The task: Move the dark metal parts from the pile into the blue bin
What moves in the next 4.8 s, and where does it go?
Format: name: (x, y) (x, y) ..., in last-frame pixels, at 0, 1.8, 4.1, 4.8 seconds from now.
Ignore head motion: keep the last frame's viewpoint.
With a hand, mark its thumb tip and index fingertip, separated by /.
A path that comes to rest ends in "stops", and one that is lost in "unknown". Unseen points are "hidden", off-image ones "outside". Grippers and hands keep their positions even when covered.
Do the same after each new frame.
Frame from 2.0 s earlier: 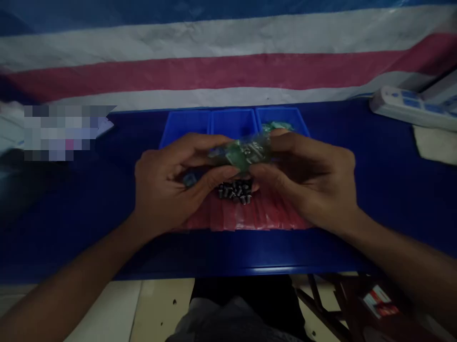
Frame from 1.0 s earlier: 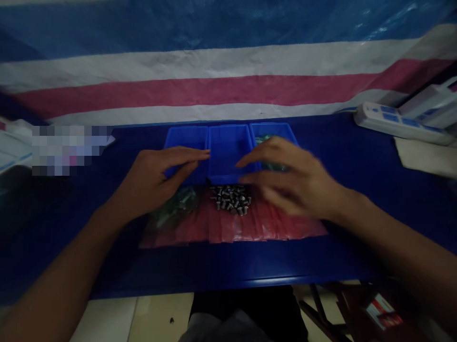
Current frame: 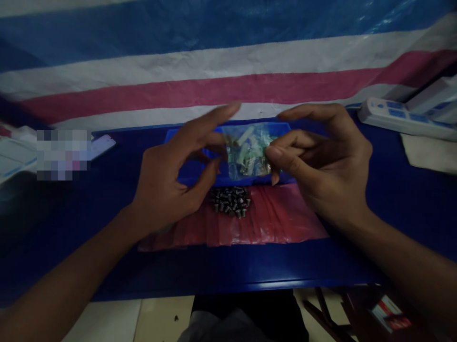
left hand: (220, 155)/(242, 116) (181, 193)/(182, 198) unknown
right hand: (266, 149)/(277, 130) (265, 155)/(243, 154) (258, 164)/(249, 145) (241, 189)/(232, 151)

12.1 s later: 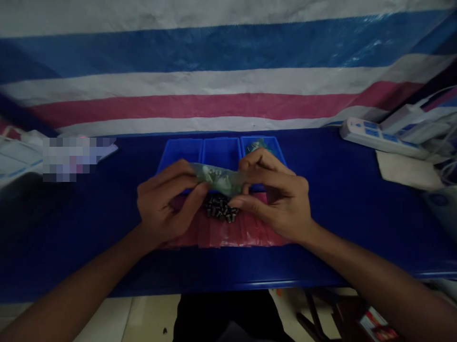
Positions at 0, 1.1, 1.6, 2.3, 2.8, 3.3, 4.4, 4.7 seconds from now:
small green plastic bag of parts: (218, 180) (258, 162) (255, 161) (255, 161) hidden hidden hidden hidden
dark metal screw: hidden hidden hidden (222, 206) (218, 169) (210, 165) stops
left hand: (206, 182)/(211, 192) (205, 189)/(207, 177) (202, 190)/(211, 180) (198, 191)/(209, 186) (203, 191)/(211, 169) (205, 191)/(209, 183) stops
right hand: (226, 195)/(227, 188) (263, 157)/(249, 147) (231, 202)/(221, 208) (220, 209)/(208, 206) (235, 173)/(227, 157) (234, 186)/(231, 185) (230, 213)/(228, 216) (227, 206)/(230, 204)

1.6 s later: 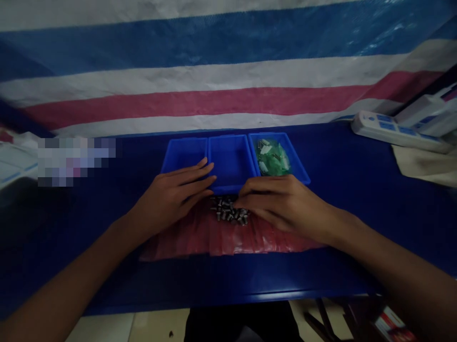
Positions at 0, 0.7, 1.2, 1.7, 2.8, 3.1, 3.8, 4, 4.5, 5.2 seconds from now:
dark metal screw: hidden (236, 209) (229, 168) (218, 163) (218, 163) (218, 163) (218, 163) (218, 163) hidden hidden
dark metal screw: hidden hidden hidden hidden hidden (244, 204) (223, 179) (224, 165) hidden hidden
left hand: (212, 191)/(221, 180) (207, 193)/(219, 187) (212, 193)/(220, 168) (215, 193)/(218, 183) (215, 189)/(218, 180) stops
right hand: (245, 204)/(233, 211) (235, 212)/(223, 210) (252, 171)/(240, 154) (247, 186)/(242, 185) (244, 216)/(240, 219) (244, 209)/(248, 207) (251, 175)/(243, 167) (235, 222)/(223, 221) (241, 212)/(226, 214) (254, 173)/(240, 153)

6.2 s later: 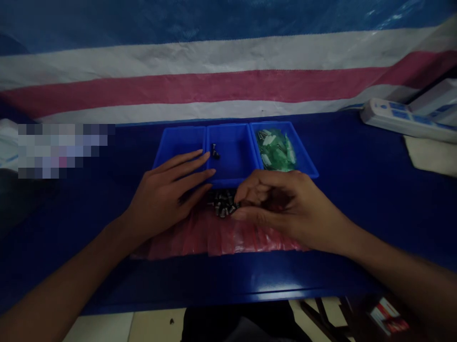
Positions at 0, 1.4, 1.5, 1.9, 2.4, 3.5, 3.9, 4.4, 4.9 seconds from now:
dark metal screw: hidden hidden hidden hidden (233, 200) (218, 142) stops
right hand: (224, 217)/(239, 210) (230, 221)/(228, 225) (229, 217)/(227, 223) (235, 207)/(223, 216) (238, 200)/(234, 204) (264, 162)/(241, 159) (246, 185)/(241, 175) (238, 211)/(234, 213) (239, 211)/(232, 216)

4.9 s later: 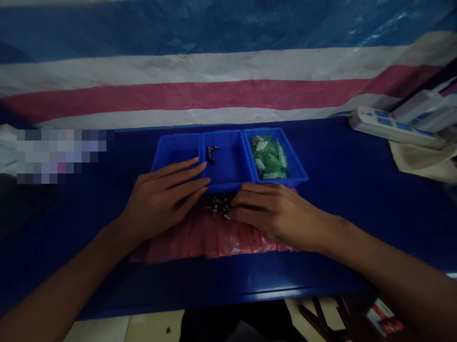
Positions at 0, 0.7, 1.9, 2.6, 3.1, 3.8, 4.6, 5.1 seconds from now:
dark metal screw: hidden (238, 205) (218, 148) stops
dark metal screw: hidden hidden hidden (250, 228) hidden hidden (214, 167) (214, 167)
right hand: (236, 213)/(230, 219) (237, 209)/(224, 206) (234, 216)/(238, 224) (227, 210)/(238, 215) (238, 225)/(237, 235) (239, 204)/(213, 201) (228, 219)/(225, 226) (229, 225)/(232, 231)

